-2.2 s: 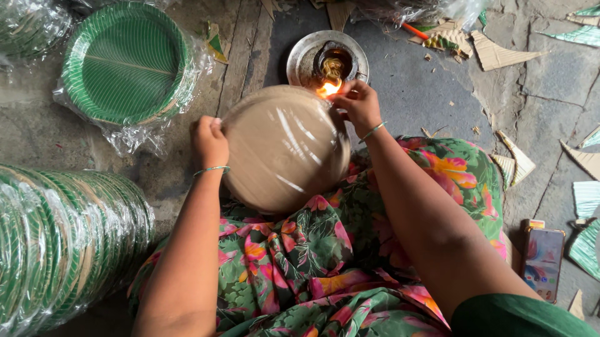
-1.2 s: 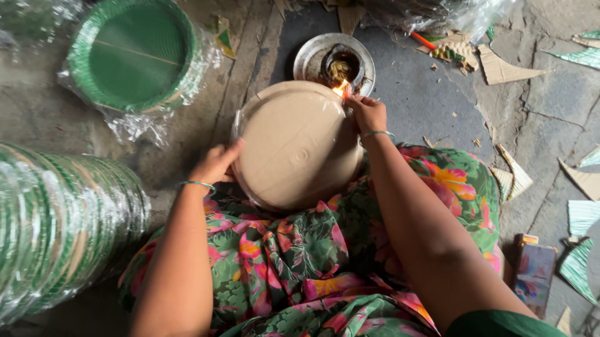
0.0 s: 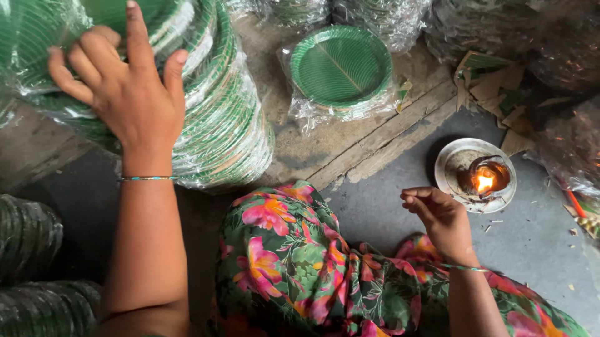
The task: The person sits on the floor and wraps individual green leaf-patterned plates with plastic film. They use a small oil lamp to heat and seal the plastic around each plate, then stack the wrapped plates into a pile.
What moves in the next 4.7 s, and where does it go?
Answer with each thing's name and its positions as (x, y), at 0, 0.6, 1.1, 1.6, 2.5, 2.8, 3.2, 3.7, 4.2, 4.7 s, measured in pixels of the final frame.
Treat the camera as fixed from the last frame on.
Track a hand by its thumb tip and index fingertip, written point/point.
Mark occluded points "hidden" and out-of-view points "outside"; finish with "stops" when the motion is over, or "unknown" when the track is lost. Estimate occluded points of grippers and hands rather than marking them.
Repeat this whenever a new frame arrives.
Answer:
plastic-wrapped pack of green plates: (340, 66) (337, 69) hidden hidden (373, 165) (368, 172) (378, 165) (385, 217) (413, 95) (383, 199)
left hand: (178, 61)/(143, 21) (302, 100)/(288, 69) unknown
right hand: (411, 200)/(407, 194) (416, 215)/(412, 210) (406, 217)/(401, 213) (398, 217)/(395, 206) (415, 252)/(416, 251) (392, 216)/(421, 208) (403, 210)/(399, 214) (494, 279)/(485, 261) (462, 168)/(447, 174) (451, 187)/(447, 190)

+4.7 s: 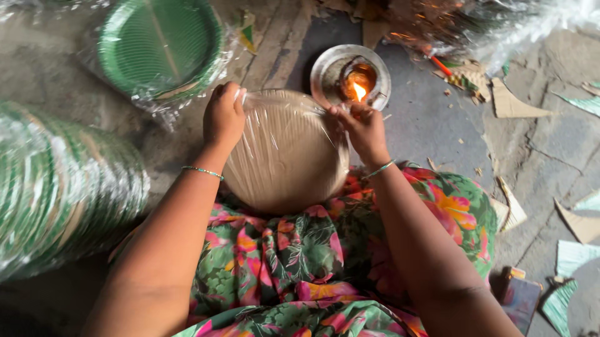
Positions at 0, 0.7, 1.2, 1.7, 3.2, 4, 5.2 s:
plastic-wrapped pack of green plates: (284, 152) (285, 148) (272, 181) (286, 158) (248, 129) (246, 201) (298, 149)
left hand: (242, 91)/(237, 91) (252, 81)/(250, 79) (204, 108)/(208, 112) (210, 123)/(215, 135) (237, 181)/(233, 141) (78, 175)/(78, 171) (243, 104)/(239, 108)
right hand: (335, 108)/(333, 113) (340, 114)/(350, 110) (227, 132)/(227, 113) (331, 95)/(334, 103) (305, 128)/(308, 120) (383, 140)/(365, 124) (354, 99)/(370, 105)

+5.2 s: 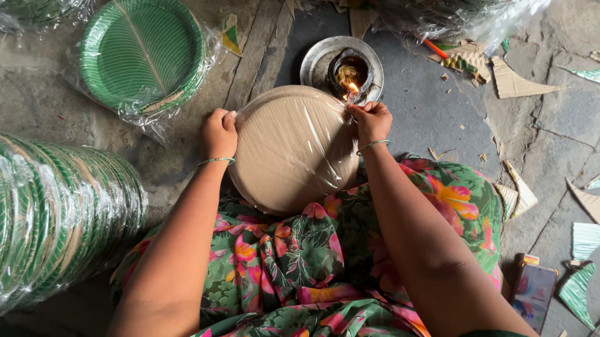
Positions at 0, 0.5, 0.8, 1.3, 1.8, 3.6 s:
plastic-wrapped pack of green plates: (293, 150) (270, 162) (285, 176) (294, 149) (265, 146) hidden
plastic-wrapped pack of green plates: (142, 54) (142, 54) (142, 54) (142, 54) (142, 54) (144, 36)
left hand: (234, 109)/(230, 113) (203, 102)/(205, 100) (279, 111)/(276, 113) (239, 137)/(229, 147) (213, 143)/(192, 110) (51, 9)/(55, 8)
right hand: (346, 93)/(363, 98) (305, 135)/(300, 132) (292, 126)/(292, 123) (348, 94)/(346, 100) (341, 128)/(344, 120) (312, 160)/(304, 154)

